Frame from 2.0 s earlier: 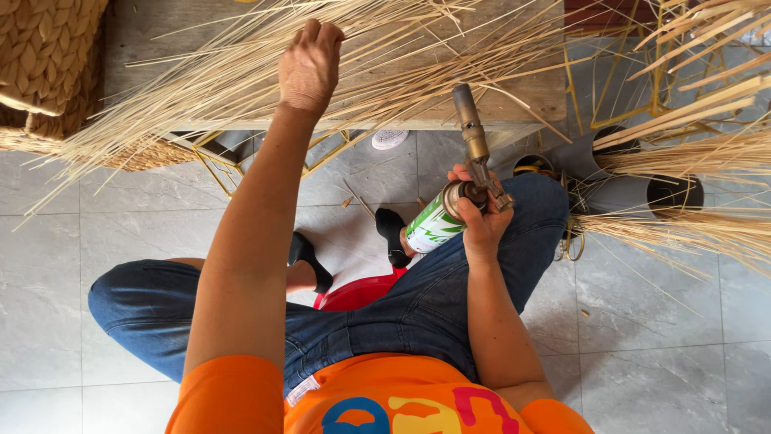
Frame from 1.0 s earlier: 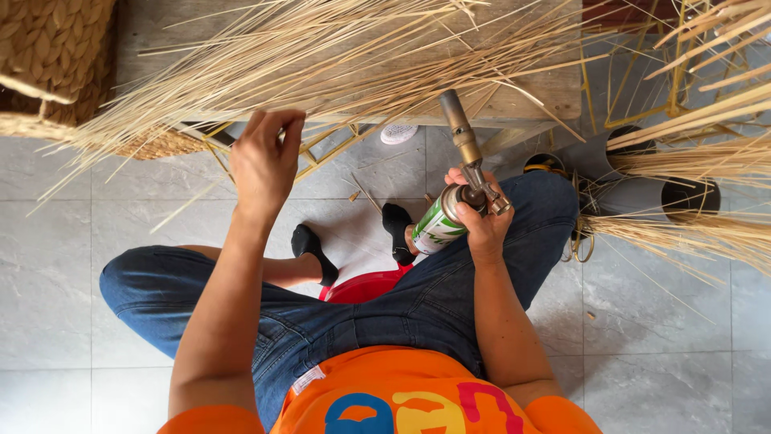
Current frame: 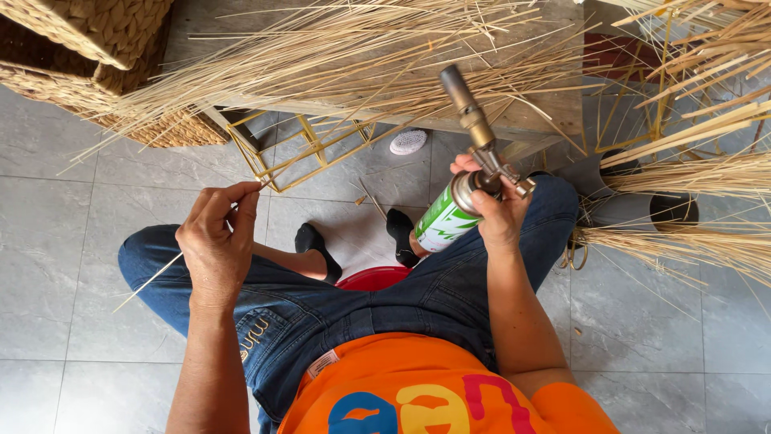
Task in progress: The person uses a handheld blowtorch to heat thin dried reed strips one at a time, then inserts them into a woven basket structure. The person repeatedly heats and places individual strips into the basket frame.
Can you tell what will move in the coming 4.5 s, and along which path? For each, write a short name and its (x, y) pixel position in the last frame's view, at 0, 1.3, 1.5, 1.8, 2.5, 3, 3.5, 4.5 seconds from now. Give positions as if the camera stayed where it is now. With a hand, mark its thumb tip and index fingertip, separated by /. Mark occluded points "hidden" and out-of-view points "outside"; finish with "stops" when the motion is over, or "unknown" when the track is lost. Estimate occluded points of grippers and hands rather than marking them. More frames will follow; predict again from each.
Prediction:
blowtorch with green and white gas canister: (475, 189) (526, 164) (492, 189) (435, 229) (409, 247) (473, 207) (449, 220) (423, 212)
thin dried reed strip: (286, 166) (253, 202) (251, 201) (247, 200) (241, 198) (236, 203) (88, 208) (199, 214)
left hand: (254, 192)/(252, 187) (223, 226)/(221, 220) (225, 222)/(223, 214) (227, 220)/(221, 211) (237, 210)/(230, 203) (226, 217)/(218, 209) (104, 211)/(98, 214) (199, 210)/(196, 205)
right hand: (477, 194)/(474, 161) (534, 162)/(532, 135) (496, 191)/(493, 161) (437, 234)/(429, 203) (409, 255)/(398, 225) (480, 212)/(474, 179) (460, 225)/(449, 190) (424, 215)/(415, 186)

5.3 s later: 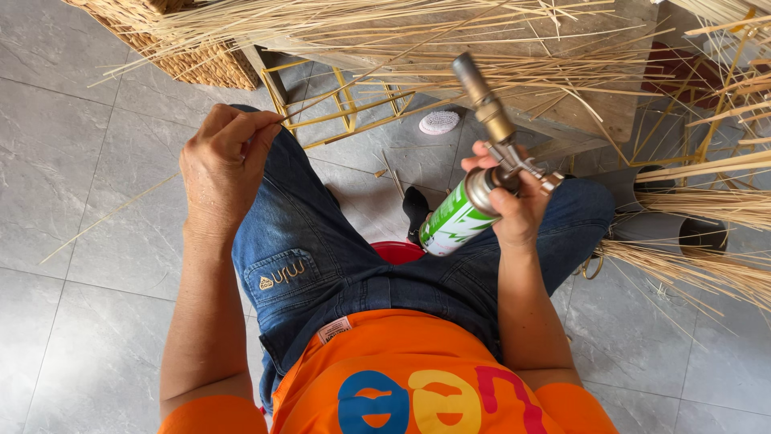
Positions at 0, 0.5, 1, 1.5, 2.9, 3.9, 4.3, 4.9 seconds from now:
blowtorch with green and white gas canister: (489, 188) (482, 187) (561, 156) (502, 184) (569, 154) (532, 169) (558, 162) (486, 194)
thin dried reed strip: (279, 121) (283, 126) (280, 136) (283, 137) (289, 139) (288, 140) (290, 140) (311, 125)
left hand: (276, 126)/(272, 117) (275, 135)/(273, 124) (273, 147)/(270, 136) (275, 146)/(272, 135) (280, 148)/(281, 139) (278, 151)/(278, 140) (280, 150)/(280, 140) (303, 135)/(304, 125)
right hand: (494, 190)/(487, 160) (487, 190)/(479, 159) (574, 154)/(572, 125) (507, 188)/(500, 156) (582, 152)/(579, 127) (539, 167)/(535, 140) (567, 162)/(563, 135) (490, 197)/(486, 167)

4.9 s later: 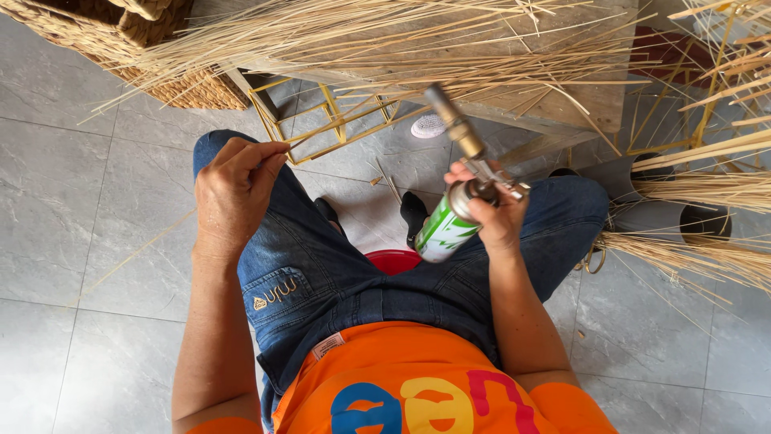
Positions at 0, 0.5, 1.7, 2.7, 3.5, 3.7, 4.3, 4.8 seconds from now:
blowtorch with green and white gas canister: (470, 198) (540, 193) (521, 185) (515, 184) (491, 170) (463, 198) (495, 169) (475, 193)
thin dried reed strip: (289, 145) (388, 96) hidden hidden hidden hidden hidden hidden
thin dried reed strip: hidden hidden hidden (460, 66) (438, 95) (380, 56) (401, 55) (406, 59)
left hand: (282, 155)/(282, 146) (393, 98)/(391, 96) (395, 41)/(390, 36) (412, 88)/(410, 86) (343, 161)/(343, 154) (306, 146)/(304, 136) (306, 155)/(302, 144) (305, 160)/(301, 147)
right hand: (474, 201)/(467, 172) (544, 198)/(552, 168) (521, 187)/(528, 165) (521, 190)/(521, 160) (496, 175)/(488, 141) (465, 204)/(455, 168) (502, 172)/(493, 138) (478, 200)/(469, 163)

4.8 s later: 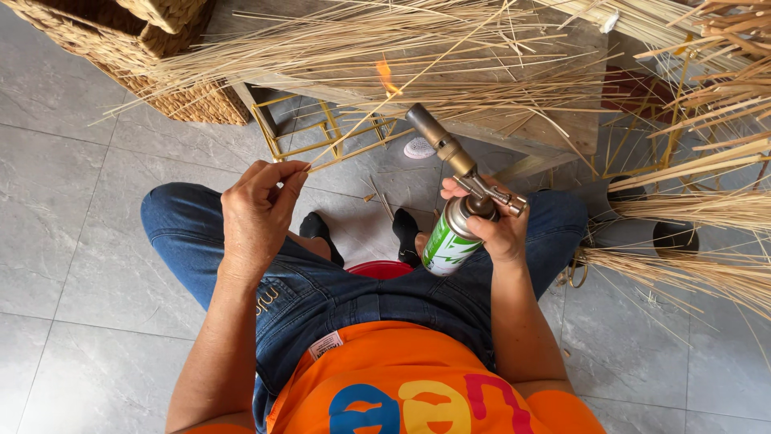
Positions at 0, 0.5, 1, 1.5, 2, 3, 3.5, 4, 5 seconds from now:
blowtorch with green and white gas canister: (469, 213) (529, 178) (490, 195) (496, 200) (448, 220) (517, 178) (533, 179) (436, 218) (448, 208)
thin dried reed strip: (406, 84) (406, 93) (403, 96) (376, 91) (367, 96) (400, 108) (345, 122) (300, 131) (290, 217)
left hand: (305, 175)/(302, 162) (298, 185)/(297, 171) (296, 185)/(294, 172) (296, 179)/(299, 161) (313, 172)/(313, 157) (308, 194)/(310, 181) (295, 189)/(293, 176) (371, 165)/(364, 159) (319, 211)/(318, 200)
right hand: (472, 220)/(463, 184) (537, 180)/(533, 147) (497, 199)/(489, 167) (503, 202)/(497, 168) (450, 225)/(440, 192) (525, 180)/(518, 149) (546, 177)/(543, 148) (444, 220)/(429, 191) (444, 210)/(442, 177)

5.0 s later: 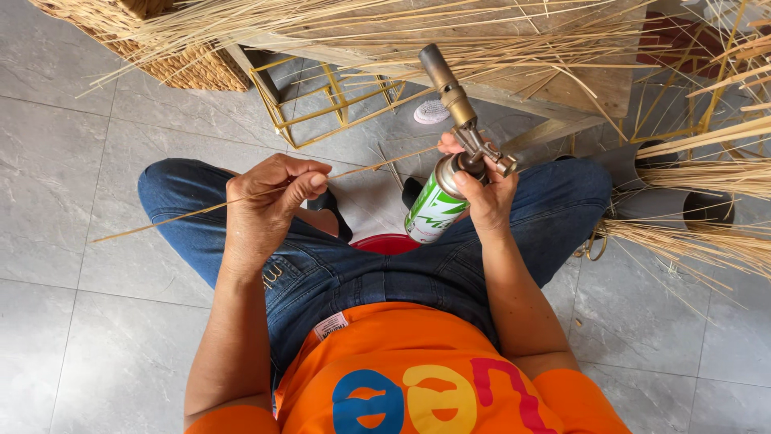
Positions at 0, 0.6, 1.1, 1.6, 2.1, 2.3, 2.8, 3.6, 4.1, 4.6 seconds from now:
blowtorch with green and white gas canister: (461, 172) (454, 200) (479, 179) (465, 187) (540, 175) (529, 177) (531, 176) (517, 164) (514, 165) (511, 165)
thin dried reed strip: (287, 187) (254, 139) (259, 138) (261, 139) (391, 100) (441, 87) (433, 88) stops
left hand: (323, 178)/(322, 167) (243, 128)/(253, 123) (248, 129)/(257, 124) (240, 133)/(249, 130) (369, 89)/(375, 90) (442, 51)/(440, 61) (400, 26)/(401, 27) (362, 16)/(357, 13) outside (291, 66)/(288, 60)
right hand: (457, 174)/(455, 139) (455, 205)/(447, 172) (481, 182)/(474, 150) (468, 187)/(465, 152) (545, 178)/(551, 149) (534, 179)/(540, 152) (536, 180)/(542, 153) (520, 165)/(524, 144) (516, 164)/(521, 142) (511, 166)/(515, 141)

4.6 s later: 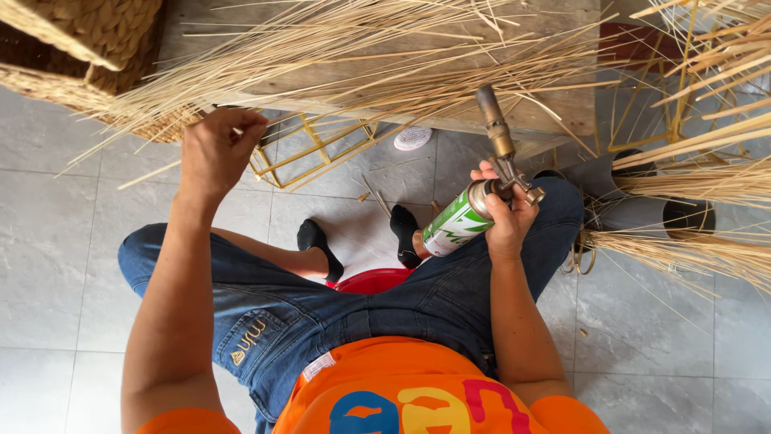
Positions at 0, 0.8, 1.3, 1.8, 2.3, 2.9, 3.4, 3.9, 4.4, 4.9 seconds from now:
blowtorch with green and white gas canister: (489, 197) (464, 208) (534, 185) (552, 174) (479, 222) (418, 260) (482, 222) (462, 230) (421, 244) (429, 228)
thin dried reed strip: (337, 96) (334, 119) (328, 126) (327, 129) (320, 134) (321, 135) (325, 132) (305, 128) (194, 136) (325, 235)
left hand: (262, 125)/(259, 119) (232, 183)/(228, 173) (226, 193)/(223, 183) (224, 200)/(220, 190) (226, 200)/(222, 189) (242, 192)/(240, 182) (244, 193)/(240, 184) (236, 195)/(232, 187) (308, 192)/(306, 189) (386, 229)/(388, 216)
right hand: (489, 198)/(490, 173) (467, 211)/(465, 176) (541, 186)/(544, 154) (562, 171)/(563, 141) (482, 227)/(474, 194) (421, 268)/(405, 236) (490, 226)/(483, 190) (468, 233)/(459, 200) (424, 250)/(413, 219) (428, 227)/(424, 198)

